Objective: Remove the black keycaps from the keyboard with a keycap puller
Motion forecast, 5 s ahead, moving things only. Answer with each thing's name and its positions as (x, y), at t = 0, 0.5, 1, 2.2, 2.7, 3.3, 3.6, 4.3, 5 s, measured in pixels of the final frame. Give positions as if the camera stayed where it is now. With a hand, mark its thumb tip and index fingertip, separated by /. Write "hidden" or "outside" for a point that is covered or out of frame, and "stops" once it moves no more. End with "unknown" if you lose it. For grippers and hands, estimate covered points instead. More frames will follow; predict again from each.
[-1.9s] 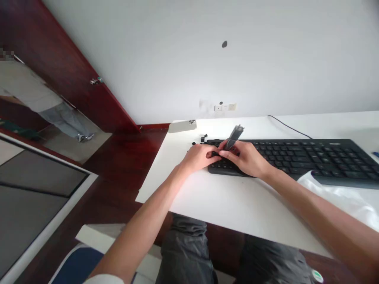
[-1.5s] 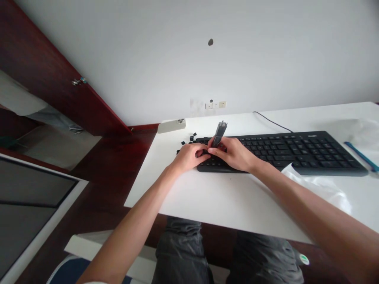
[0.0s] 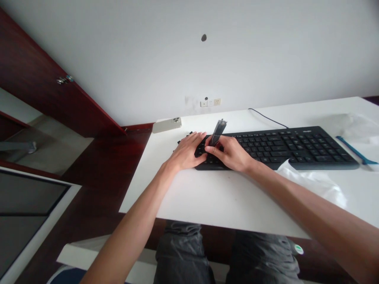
dark gray keycap puller: (217, 133) (214, 135) (214, 138) (235, 119) (224, 133) (226, 136) (225, 137) (224, 148) (227, 149)
black keycap: hidden hidden (204, 154) (196, 144) (186, 142) (185, 147) (184, 147) hidden hidden
left hand: (205, 153)/(211, 136) (208, 157)/(211, 151) (213, 156)/(215, 148) (200, 146)/(201, 144) (188, 145)/(188, 143) (190, 148)/(188, 147) (191, 148)/(189, 148) (205, 154)/(207, 153) (204, 153)/(206, 155)
right hand: (206, 147)/(207, 148) (204, 150)/(208, 151) (204, 151)/(207, 152) (217, 135)/(217, 135) (209, 148)/(210, 146) (211, 151)/(211, 148) (211, 153)/(210, 149) (211, 159)/(207, 155) (214, 159)/(209, 156)

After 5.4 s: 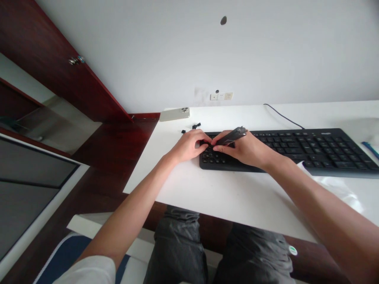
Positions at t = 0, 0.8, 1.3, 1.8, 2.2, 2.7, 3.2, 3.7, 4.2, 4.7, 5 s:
dark gray keycap puller: (230, 137) (237, 131) (244, 138) (233, 142) (225, 136) (225, 125) (226, 125) (227, 126) (250, 113) (239, 119) (237, 123)
black keycap: hidden hidden hidden hidden hidden hidden hidden (212, 143) (206, 138) (191, 135) (191, 136)
left hand: (206, 144)/(212, 145) (210, 146)/(214, 143) (211, 145)/(213, 144) (207, 142)/(212, 144) (207, 145)/(212, 146) (217, 145)/(217, 142) (216, 143)/(219, 139) (217, 144)/(218, 140) (213, 140)/(212, 140) (197, 137)/(197, 137) (197, 137)/(197, 138)
right hand: (216, 148)/(213, 145) (221, 145)/(218, 141) (227, 150)/(220, 146) (217, 150)/(215, 146) (213, 146)/(211, 143) (215, 138)/(216, 135) (216, 138)/(217, 136) (215, 140)/(216, 137) (229, 125)/(229, 121) (222, 133)/(223, 131) (222, 136)/(222, 134)

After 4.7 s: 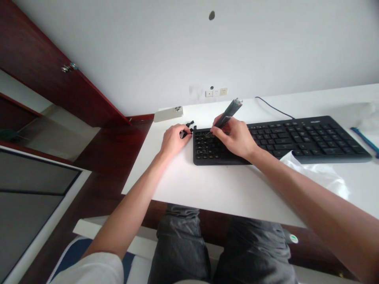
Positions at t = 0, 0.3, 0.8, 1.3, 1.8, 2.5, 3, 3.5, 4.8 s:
dark gray keycap puller: (227, 114) (225, 118) (222, 125) (217, 123) (219, 120) (217, 121) (250, 101) (230, 110) (235, 126)
black keycap: hidden hidden hidden hidden hidden (205, 136) (205, 137) (189, 129) hidden
left hand: (190, 135)/(190, 135) (190, 135)/(190, 136) (203, 142)/(209, 134) (207, 142)/(212, 133) (209, 141)/(211, 135) (209, 137)/(209, 136) (208, 138)/(209, 137) (191, 129)/(194, 127) (213, 140)/(216, 138)
right hand: (212, 129)/(213, 127) (212, 132)/(212, 130) (210, 136)/(207, 134) (207, 133)/(206, 133) (208, 131)/(207, 131) (207, 132)/(208, 130) (227, 114)/(223, 113) (213, 124)/(215, 124) (220, 137)/(215, 136)

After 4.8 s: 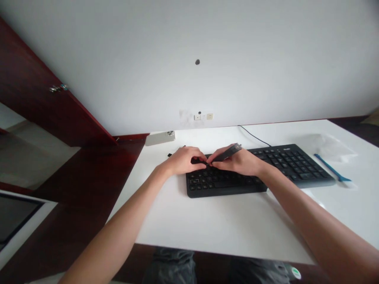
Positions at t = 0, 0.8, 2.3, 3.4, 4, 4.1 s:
dark gray keycap puller: (226, 154) (218, 159) (229, 159) (223, 160) (221, 149) (226, 143)
left hand: (206, 166)/(208, 163) (201, 162)/(204, 165) (203, 164)/(205, 162) (203, 159)/(205, 162) (199, 161)/(206, 159) (201, 161)/(209, 156)
right hand: (214, 165)/(208, 163) (206, 168)/(200, 165) (213, 168)/(209, 164) (210, 169)/(207, 164) (211, 156)/(208, 157) (213, 152)/(211, 151)

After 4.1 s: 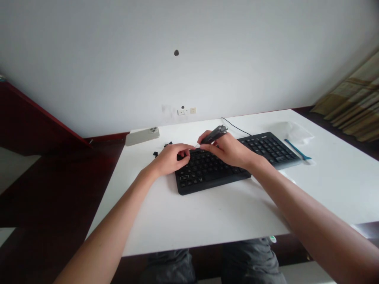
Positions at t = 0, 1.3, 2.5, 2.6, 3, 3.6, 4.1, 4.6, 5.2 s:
dark gray keycap puller: (212, 136) (217, 140) (203, 155) (203, 154) (202, 147) (198, 137) (199, 137) (198, 138) (209, 133)
left hand: (188, 158)/(196, 152) (192, 159)/(193, 158) (186, 157)/(192, 159) (185, 157)/(192, 159) (192, 159)/(192, 159) (194, 157)/(189, 158) (195, 155)/(190, 158) (195, 155)/(193, 157) (196, 156)/(194, 157)
right hand: (200, 146)/(198, 146) (206, 155)/(201, 152) (196, 161)/(192, 160) (196, 161)/(192, 160) (195, 156)/(191, 156) (193, 149)/(194, 144) (192, 149)/(194, 144) (192, 150)/(194, 145) (200, 141)/(201, 137)

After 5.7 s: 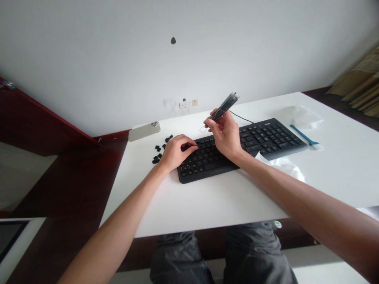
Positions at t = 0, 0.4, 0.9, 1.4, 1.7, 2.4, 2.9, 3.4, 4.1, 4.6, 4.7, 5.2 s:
dark gray keycap puller: (222, 110) (217, 113) (212, 115) (210, 117) (207, 118) (209, 116) (206, 119) (206, 120) (213, 124) stops
black keycap: (191, 146) (173, 134) (174, 138) hidden hidden hidden hidden hidden hidden hidden hidden hidden
left hand: (196, 146)/(196, 147) (177, 137)/(177, 133) (176, 137)/(181, 134) (177, 139)/(182, 137) (180, 138)/(184, 137) (194, 142)/(194, 147) (191, 138)/(192, 147) (193, 144)/(191, 151) (194, 147)/(195, 150) stops
right hand: (208, 121)/(210, 116) (204, 124)/(207, 120) (200, 127)/(203, 124) (200, 128)/(202, 125) (199, 131)/(200, 128) (199, 128)/(201, 127) (198, 130)/(200, 128) (198, 131)/(199, 129) (199, 133)/(204, 136) (199, 136)/(203, 143) (199, 136)/(202, 142) (199, 135)/(206, 142)

